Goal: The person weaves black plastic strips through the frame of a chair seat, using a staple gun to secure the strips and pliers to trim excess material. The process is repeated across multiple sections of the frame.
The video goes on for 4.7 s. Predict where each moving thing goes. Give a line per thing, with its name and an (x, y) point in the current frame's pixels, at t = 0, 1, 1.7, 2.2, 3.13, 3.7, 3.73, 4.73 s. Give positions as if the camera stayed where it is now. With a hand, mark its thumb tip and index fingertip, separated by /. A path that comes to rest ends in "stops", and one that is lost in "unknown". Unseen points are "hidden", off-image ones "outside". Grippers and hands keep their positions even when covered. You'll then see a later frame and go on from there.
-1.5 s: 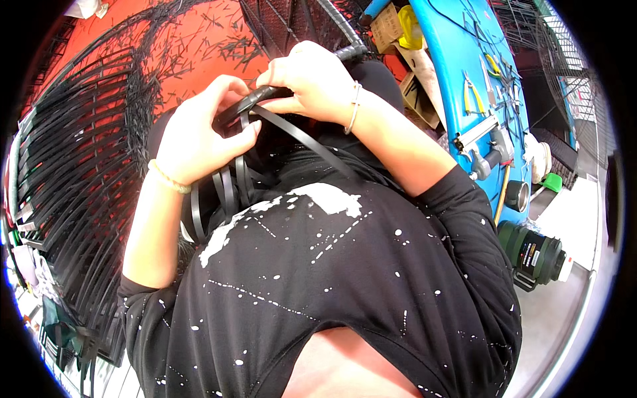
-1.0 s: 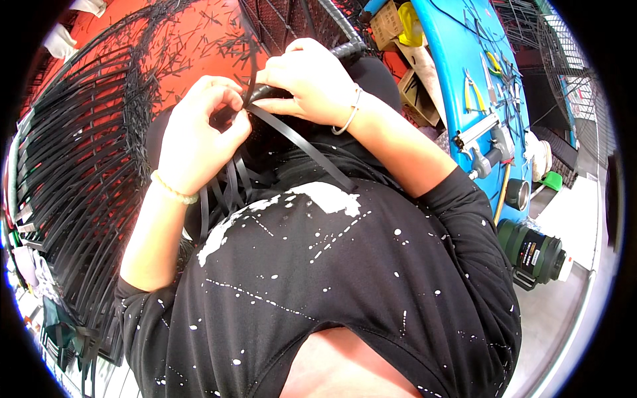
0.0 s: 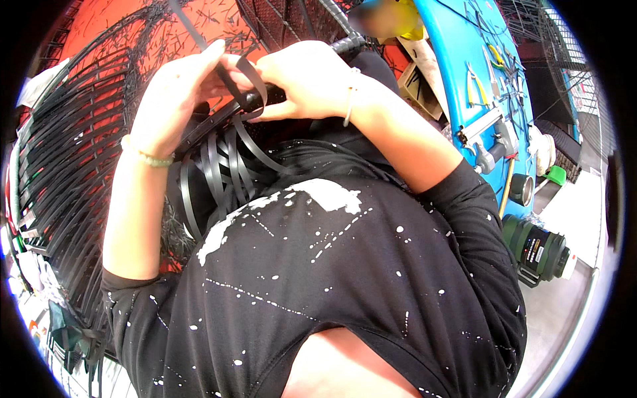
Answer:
black woven seat frame: (279, 38) (278, 51) (249, 58) (248, 54) (264, 77) (256, 81) (257, 81) (249, 78)
left hand: (216, 45)/(239, 71) (209, 34)/(213, 41) (215, 105)/(223, 80) (208, 82)/(212, 72) (211, 87)/(217, 88) (223, 102)/(222, 103) (224, 101)/(223, 102) (230, 98)/(229, 103)
right hand: (255, 121)/(268, 86) (246, 123)/(244, 97) (244, 120)/(233, 102) (252, 114)/(230, 98) (272, 155)/(247, 144) (263, 168)/(240, 144) (261, 161)/(243, 142) (249, 126)/(242, 119)

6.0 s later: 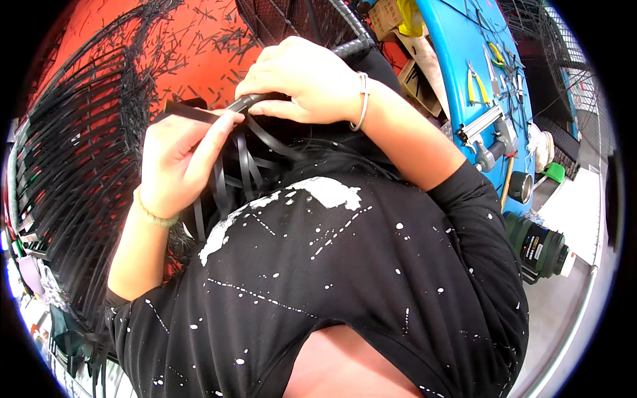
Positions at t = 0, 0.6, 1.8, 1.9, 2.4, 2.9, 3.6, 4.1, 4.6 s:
black woven seat frame: (284, 35) (288, 38) (284, 31) (280, 27) (267, 68) (273, 68) (266, 58) (259, 61) (262, 57)
grey pneumatic staple gun: (494, 135) (494, 135) (494, 135) (494, 135) (494, 135) (493, 134) (511, 138) (312, 108) (276, 135)
left hand: (232, 127)/(234, 123) (218, 73)/(225, 89) (224, 75)/(211, 96) (219, 72)/(210, 94) (212, 63)/(194, 90) (203, 65)/(184, 92) (222, 58)/(201, 88) (222, 57)/(205, 84) (225, 53)/(202, 86)
right hand: (255, 115)/(244, 97) (247, 112)/(245, 94) (228, 109)/(241, 81) (224, 107)/(237, 78) (313, 67)/(314, 39) (501, 145)/(500, 151) (516, 135)/(511, 133) (370, 120)/(351, 77) (334, 151)/(290, 109)

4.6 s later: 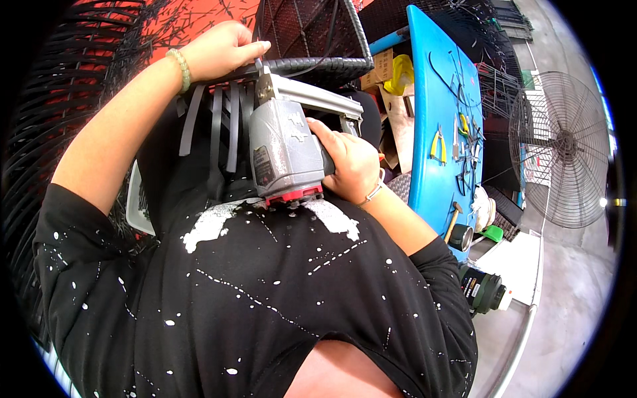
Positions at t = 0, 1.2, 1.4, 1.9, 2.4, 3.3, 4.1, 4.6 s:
black woven seat frame: (299, 66) (304, 62) (303, 58) (308, 66) (302, 71) (305, 67) (298, 49) (303, 43)
grey pneumatic staple gun: (294, 134) (289, 131) (302, 128) (460, 166) (440, 199) (446, 185) stops
yellow-handled cutting pliers: (438, 144) (438, 144) (438, 144) (438, 144) (438, 144) (445, 106) (308, 56) (307, 59)
left hand: (272, 47)/(233, 65) (272, 44)/(236, 62) (270, 42)/(232, 59) (260, 44)/(226, 58) (249, 91)/(232, 69) (262, 91)/(232, 74) stops
right hand: (321, 168)/(310, 118) (312, 168)/(305, 124) (319, 165)/(319, 118) (458, 173)/(453, 160) (446, 202)/(436, 204) (435, 123)/(444, 117) (348, 68)/(331, 30) (348, 74)/(338, 47)

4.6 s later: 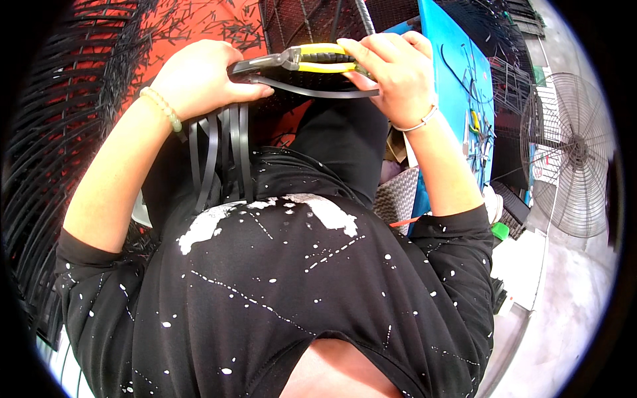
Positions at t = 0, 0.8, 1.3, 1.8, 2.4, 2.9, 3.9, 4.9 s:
black woven seat frame: (304, 40) (307, 65) (289, 89) (323, 62) (332, 70) (326, 71) (309, 93) (308, 94)
yellow-handled cutting pliers: (307, 59) (451, 142) stops
left hand: (261, 92)/(225, 77) (244, 78)/(246, 68) (252, 89)/(236, 96) (286, 54)/(288, 91) (279, 21)/(273, 43) (253, 46)/(243, 70) (210, 52)/(219, 43) (248, 92)/(247, 104)
right hand: (354, 73)/(342, 44) (435, 135)/(458, 134) (284, 97)/(309, 75) (257, 132)/(283, 106) (255, 118)/(273, 102) (267, 119)/(265, 110) (273, 159)/(263, 144) (290, 156)/(268, 132)

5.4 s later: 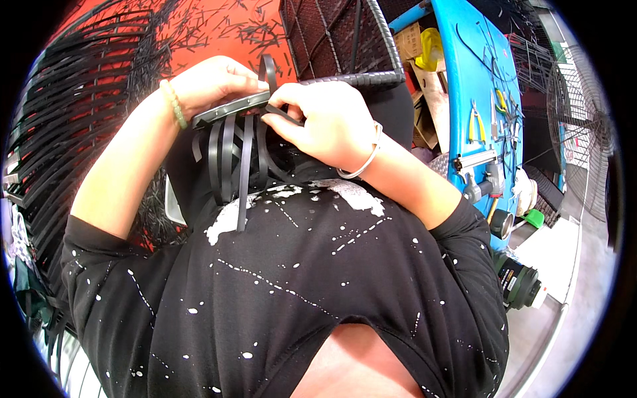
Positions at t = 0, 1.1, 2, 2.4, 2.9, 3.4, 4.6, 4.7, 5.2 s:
black woven seat frame: (318, 75) (298, 96) (318, 59) (317, 56) (316, 56) (335, 50) (335, 40) (333, 33) (331, 34)
left hand: (259, 87)/(260, 97) (253, 106)/(263, 93) (249, 103)/(257, 94) (249, 110)/(258, 95) (258, 121)/(263, 101) (262, 125)/(272, 112) (260, 44)/(259, 59) (254, 38)/(254, 50) (248, 57)/(237, 55)
right hand: (268, 121)/(277, 110) (316, 78)/(324, 67) (288, 118)/(282, 111) (283, 119)/(276, 108) (278, 114)/(280, 106) (277, 108)/(261, 89) (259, 90)/(273, 74) (254, 81)/(268, 65) (247, 79)/(260, 63)

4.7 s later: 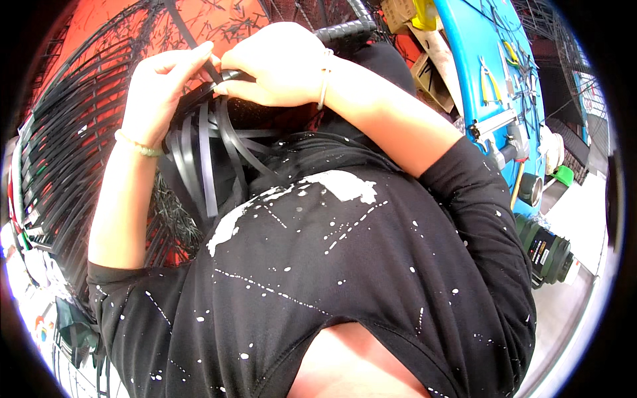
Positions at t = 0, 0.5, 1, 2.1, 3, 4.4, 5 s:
black woven seat frame: (291, 18) (290, 20) (274, 55) (286, 46) (251, 5) (266, 33) (272, 35)
grey pneumatic staple gun: (507, 136) (507, 136) (507, 136) (511, 140) (292, 97) (276, 107) (480, 56)
left hand: (206, 53)/(214, 62) (209, 72)/(200, 72) (206, 60)/(185, 77) (211, 51)/(187, 70) (213, 36)/(201, 53) (214, 36)/(203, 54) (214, 35)/(191, 60)
right hand: (221, 94)/(235, 71) (217, 92)/(228, 70) (388, 62)/(406, 27) (522, 146)/(510, 139) (346, 125)/(291, 65) (328, 136)/(280, 96) (445, 101)/(452, 74)

